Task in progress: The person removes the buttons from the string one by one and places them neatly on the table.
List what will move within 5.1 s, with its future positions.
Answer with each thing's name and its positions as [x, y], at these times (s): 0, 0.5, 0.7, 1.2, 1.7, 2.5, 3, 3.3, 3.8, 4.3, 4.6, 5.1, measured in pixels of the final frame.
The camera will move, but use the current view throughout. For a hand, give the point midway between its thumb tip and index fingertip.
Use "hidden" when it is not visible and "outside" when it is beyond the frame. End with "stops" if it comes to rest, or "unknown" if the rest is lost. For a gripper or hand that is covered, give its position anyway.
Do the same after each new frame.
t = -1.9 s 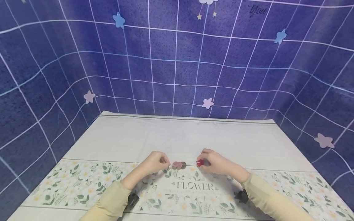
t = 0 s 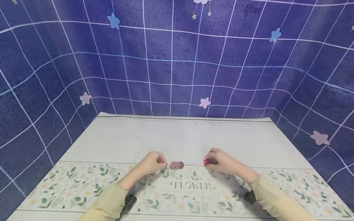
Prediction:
red button: [207, 162] [210, 162] [211, 161] [214, 161] [217, 161] [220, 161] [222, 161] [223, 162] [226, 162] [228, 162] [230, 163] [233, 162]
right hand: [202, 163] [205, 163] [206, 162] [209, 162] [212, 162] [216, 162] [217, 162] [219, 162] [222, 163] [225, 163] [226, 164] [229, 164]

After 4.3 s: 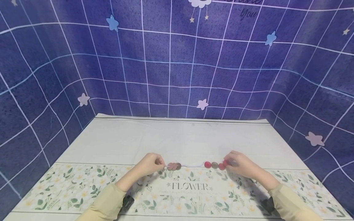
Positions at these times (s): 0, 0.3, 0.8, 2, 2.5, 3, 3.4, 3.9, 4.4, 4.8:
red button: [225, 163] [227, 163] [230, 163] [235, 165] [235, 166] [235, 165] [235, 165] [235, 165] [235, 166] hidden
right hand: [222, 164] [223, 164] [226, 165] [231, 166] [231, 167] [231, 166] [230, 167] [230, 166] [231, 164] [228, 162]

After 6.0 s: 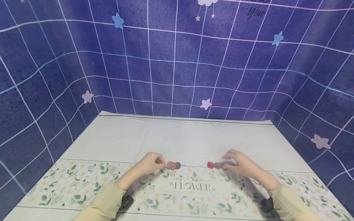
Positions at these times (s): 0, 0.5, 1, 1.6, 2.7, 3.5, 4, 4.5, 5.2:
right hand: [219, 162] [217, 162] [212, 162] [207, 161] [200, 161] [196, 161] [193, 161] [190, 162] [186, 162]

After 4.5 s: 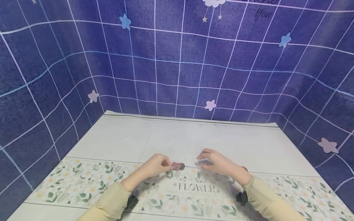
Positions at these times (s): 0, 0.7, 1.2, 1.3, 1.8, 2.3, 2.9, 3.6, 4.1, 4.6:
right hand: [194, 163] [190, 163] [187, 164] [186, 164] [181, 165] [178, 166] [176, 167] [175, 169] [176, 168] [180, 168]

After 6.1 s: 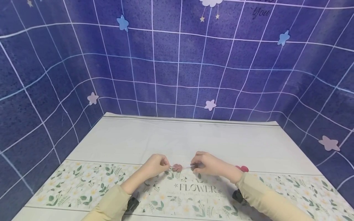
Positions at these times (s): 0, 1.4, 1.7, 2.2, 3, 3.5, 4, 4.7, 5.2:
dark brown button: [194, 166] [201, 166] [203, 166] [205, 166] [208, 165] [210, 165] [212, 164] [216, 163] [219, 162]
right hand: [188, 169] [196, 168] [198, 168] [200, 167] [203, 166] [205, 166] [207, 166] [210, 164] [213, 163]

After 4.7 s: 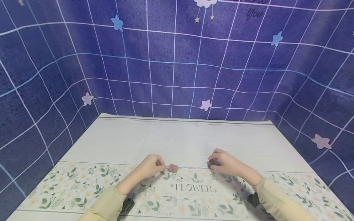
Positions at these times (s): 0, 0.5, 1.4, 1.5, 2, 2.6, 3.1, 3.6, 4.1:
dark brown button: [211, 163] [214, 162] [218, 162] [218, 162] [220, 162] [222, 162] [225, 162] [227, 162] [230, 163]
right hand: [206, 164] [208, 163] [212, 162] [213, 162] [214, 163] [218, 162] [220, 162] [222, 163] [225, 164]

